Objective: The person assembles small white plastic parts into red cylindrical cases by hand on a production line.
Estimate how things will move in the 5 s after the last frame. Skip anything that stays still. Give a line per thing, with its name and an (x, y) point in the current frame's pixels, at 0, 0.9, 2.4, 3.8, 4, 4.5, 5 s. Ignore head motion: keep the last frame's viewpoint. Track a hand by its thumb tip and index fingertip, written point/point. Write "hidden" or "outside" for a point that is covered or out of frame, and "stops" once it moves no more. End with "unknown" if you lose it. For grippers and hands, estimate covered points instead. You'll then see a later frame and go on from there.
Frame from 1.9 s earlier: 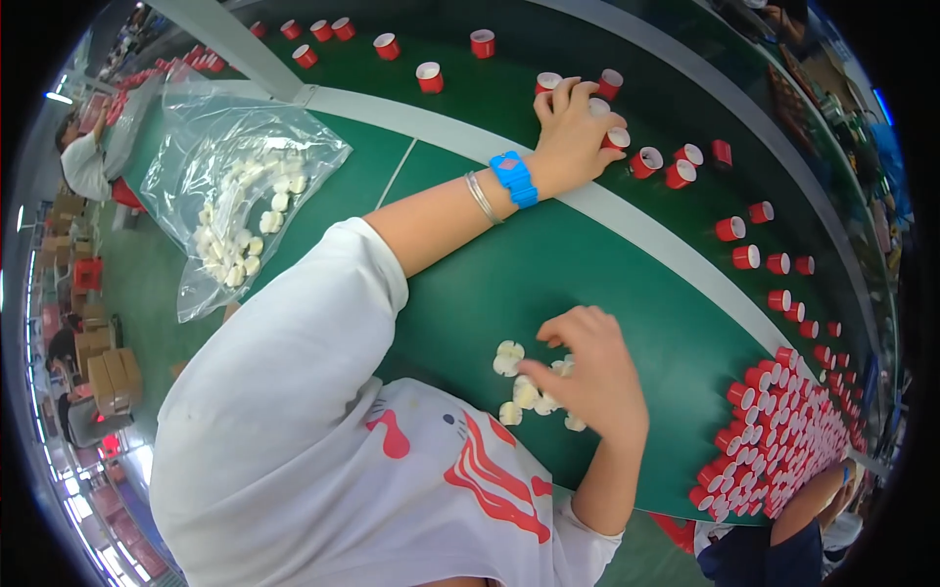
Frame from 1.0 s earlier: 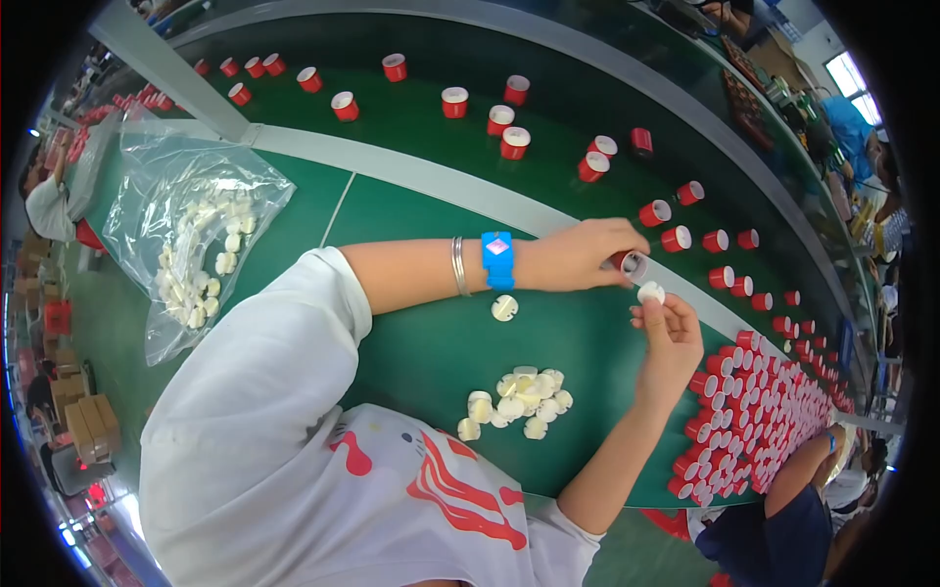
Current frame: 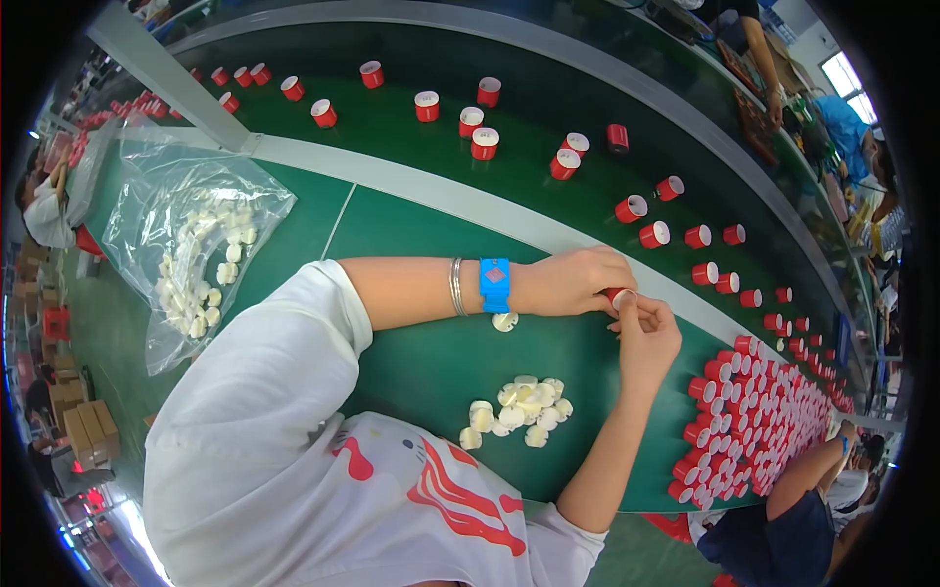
red cylindrical case: (615, 298) hidden (409, 117) stops
red cylindrical case: (630, 210) (630, 210) (630, 210) (636, 185) (625, 187) (461, 149) (461, 149)
red cylindrical case: hidden hidden (603, 217) (603, 217) (616, 233) (645, 273) (630, 276)
small white plastic part: (505, 320) (555, 302) (676, 302) (665, 294) stops
left hand: (611, 310)/(630, 293) (562, 135)/(547, 111) (586, 170)/(572, 151) (626, 202)/(617, 195) (620, 201)/(598, 196) (632, 286)/(653, 254) (631, 305)/(648, 277)
right hand: (628, 293)/(629, 300) (554, 314)/(558, 298) (683, 313)/(681, 307) (671, 300)/(668, 302) (670, 298)/(666, 301) (675, 306)/(675, 302) (674, 311)/(669, 306)

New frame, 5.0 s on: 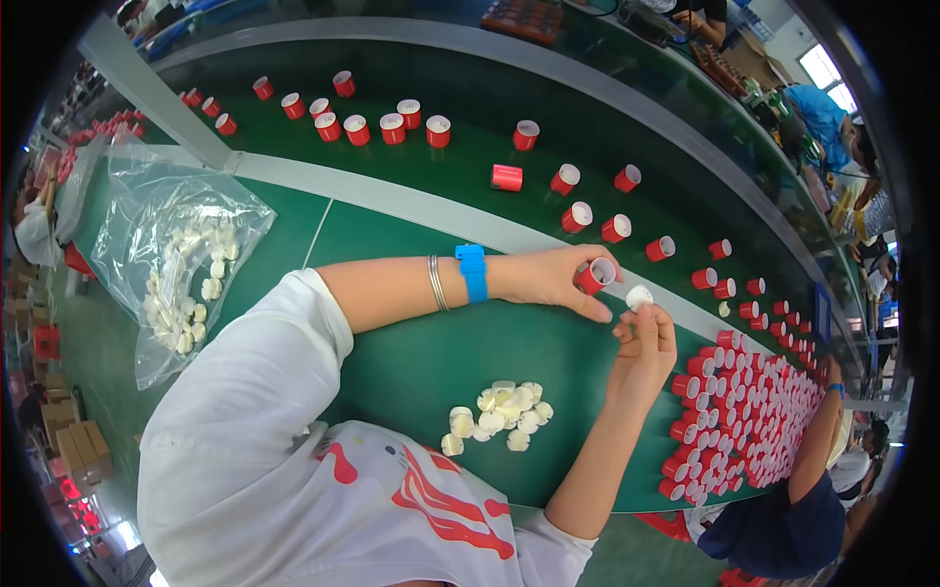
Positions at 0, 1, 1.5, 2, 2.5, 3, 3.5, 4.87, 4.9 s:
red cylindrical case: (593, 276) (599, 293) (577, 245) (552, 198) (526, 155) stops
red cylindrical case: (661, 249) (661, 249) (661, 249) (661, 249) (614, 219) (610, 272) (615, 255) (617, 283) (619, 267)
small white plastic part: (639, 298) (607, 299) hidden hidden hidden hidden hidden hidden hidden
small white plastic part: hidden hidden hidden hidden (583, 312) (632, 302) (649, 301) (626, 285) (627, 268)
left hand: (604, 307)/(621, 278) (595, 310)/(614, 287) (594, 314)/(615, 300) (563, 177)/(566, 162) (612, 238)/(613, 213) (607, 287)/(626, 263) (622, 275)/(633, 255) (606, 295)/(626, 282) (607, 276)/(624, 259)
right hand: (648, 310)/(643, 305) (612, 296)/(610, 302) (604, 306)/(609, 311) (514, 382)/(519, 373) (597, 317)/(606, 309) (626, 308)/(634, 306) (659, 312)/(654, 303) (616, 305)/(621, 312) (609, 307)/(616, 314)

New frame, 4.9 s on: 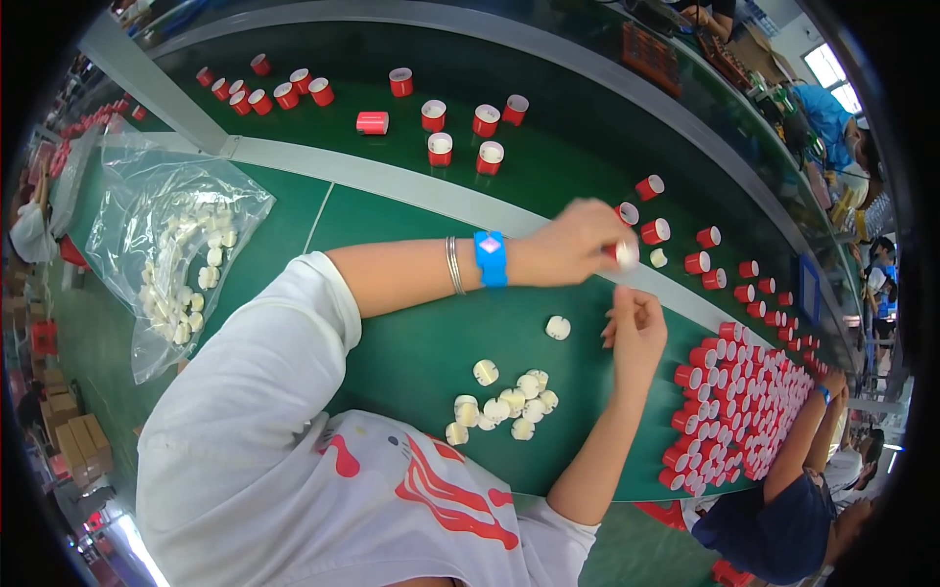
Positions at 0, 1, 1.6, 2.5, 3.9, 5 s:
red cylindrical case: (620, 255) (416, 121) stops
red cylindrical case: (626, 214) (612, 250) (611, 281) (594, 188) (456, 131) (456, 131)
red cylindrical case: (714, 279) (714, 279) (714, 279) (714, 279) (641, 261) (619, 287)
small white plastic part: (558, 327) (644, 297) (619, 286) (599, 187) hidden hidden
small white plastic part: (658, 257) (658, 257) (658, 257) (658, 257) (669, 311) (627, 281)
left hand: (606, 263)/(624, 247) (620, 271)/(636, 244) (606, 296)/(628, 277) (594, 207)/(607, 184) (636, 284)/(641, 254) (615, 299)/(634, 287)
right hand: (608, 294)/(615, 302) (648, 303)/(648, 298) (626, 290)/(626, 291) (615, 265)/(613, 261) (668, 306)/(667, 292) (632, 289)/(631, 292)

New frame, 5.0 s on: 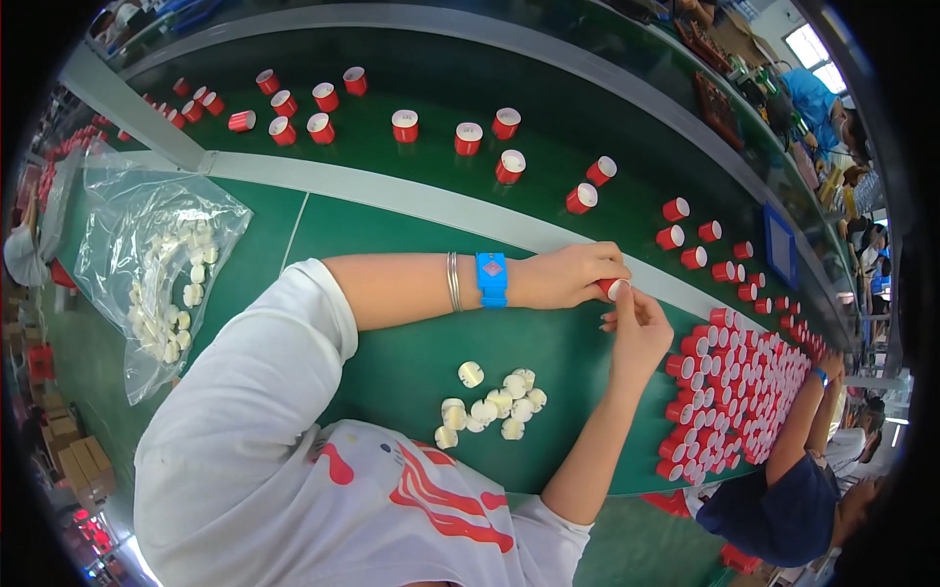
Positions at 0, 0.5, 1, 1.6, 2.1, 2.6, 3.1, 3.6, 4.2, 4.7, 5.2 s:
red cylindrical case: (609, 288) hidden hidden (598, 197) stops
red cylindrical case: hidden hidden hidden hidden (633, 273) (615, 270) (621, 292) (615, 296) (576, 143) (501, 126) (425, 117)
red cylindrical case: hidden hidden hidden hidden (694, 256) (694, 256) (694, 256) (694, 256) (694, 256) (694, 256) (654, 233)
small white plastic part: (470, 374) (470, 374) (472, 370) (572, 333) (641, 304) (632, 297) (624, 289) (617, 294) hidden hidden hidden
small white plastic part: hidden hidden hidden hidden hidden hidden hidden hidden hidden (522, 379) (560, 317)
left hand: (605, 295)/(625, 281) (607, 286)/(635, 275) (624, 220)/(636, 194) (679, 366)/(691, 362) (622, 283)/(632, 259) (622, 298)/(628, 268) (608, 302)/(632, 279) (609, 302)/(632, 286) (584, 151)/(590, 135) (561, 128)/(563, 108) (648, 240)/(653, 209)
right hand: (623, 284)/(622, 287) (629, 293)/(626, 302) (476, 379)/(485, 358) (588, 321)/(592, 317) (645, 305)/(648, 294) unknown

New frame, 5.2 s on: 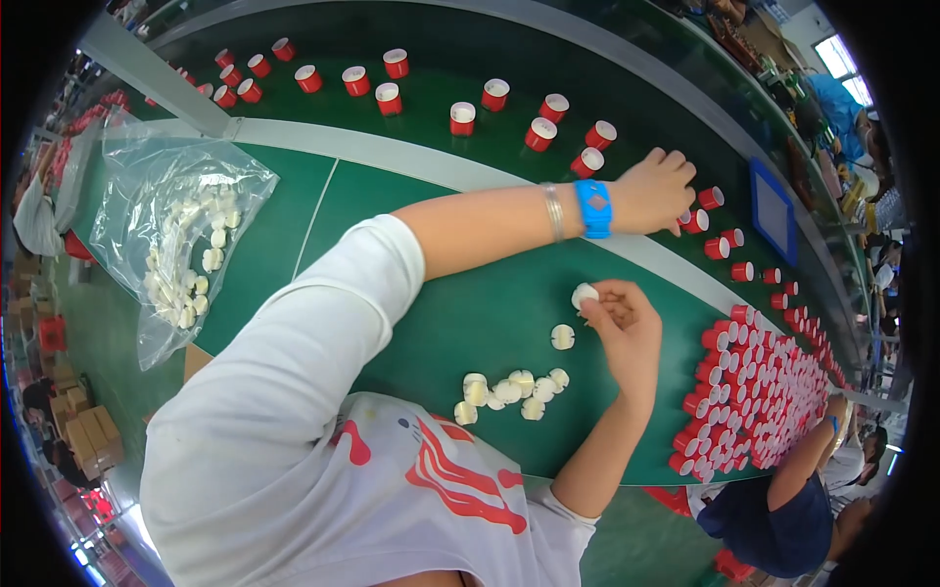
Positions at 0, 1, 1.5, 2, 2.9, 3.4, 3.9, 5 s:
red cylindrical case: (683, 217) (650, 270) (645, 276) (640, 193) (640, 181) stops
red cylindrical case: hidden (673, 203) (673, 203) (673, 203) (672, 230) (647, 276) (643, 280) hidden
small white plastic part: (585, 296) (654, 273) (647, 281) (638, 191) hidden hidden hidden hidden
small white plastic part: (562, 336) (562, 336) (562, 336) (562, 336) (621, 303) (647, 278) (642, 282) hidden
small white plastic part: hidden hidden hidden hidden hidden hidden (555, 377) (594, 332)
left hand: (674, 228)/(680, 197) (640, 288)/(656, 268) (638, 289)/(650, 274) (633, 218)/(648, 187) (662, 244)/(679, 227) (631, 289)/(654, 270) (629, 291)/(652, 279) (645, 152)/(635, 129)
right hand: (583, 305)/(591, 293) (664, 280)/(665, 277) (652, 273)/(652, 278) (563, 325)/(596, 326) (634, 300)/(638, 301) (658, 280)/(654, 277) (648, 279)/(647, 286) (589, 331)/(602, 328)

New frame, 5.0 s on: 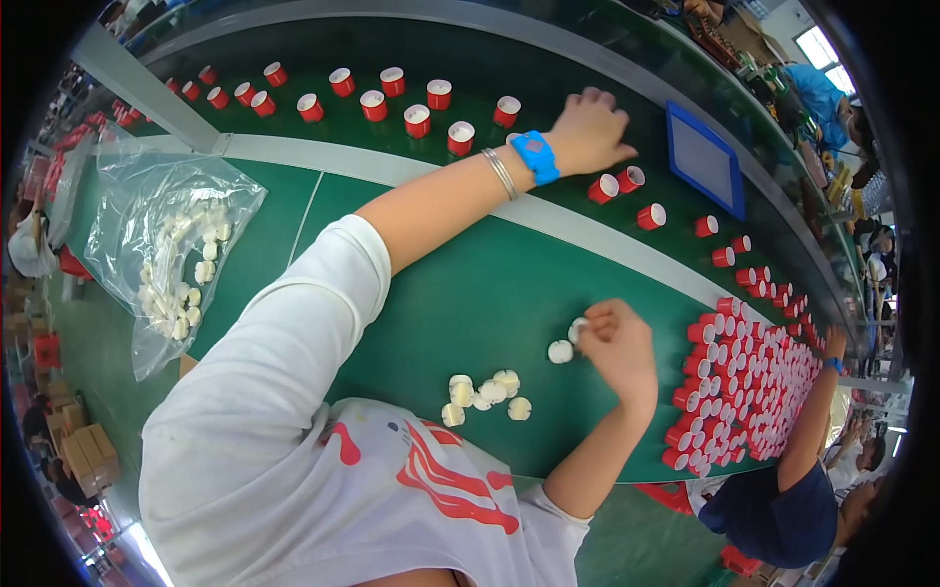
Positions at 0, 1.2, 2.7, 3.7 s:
red cylindrical case: (630, 179) (625, 272) (549, 124) (549, 124)
red cylindrical case: hidden (705, 242) (697, 230) (619, 286)
small white plastic part: (579, 330) (629, 277) hidden hidden
small white plastic part: (560, 351) (560, 351) (595, 307) (626, 288)
left hand: (621, 152)/(610, 130) (619, 287)/(634, 270) (692, 256)/(702, 237) (617, 298)/(636, 283)
right hand: (574, 329)/(586, 326) (636, 272)/(635, 278) (599, 308)/(610, 310) (630, 281)/(632, 292)

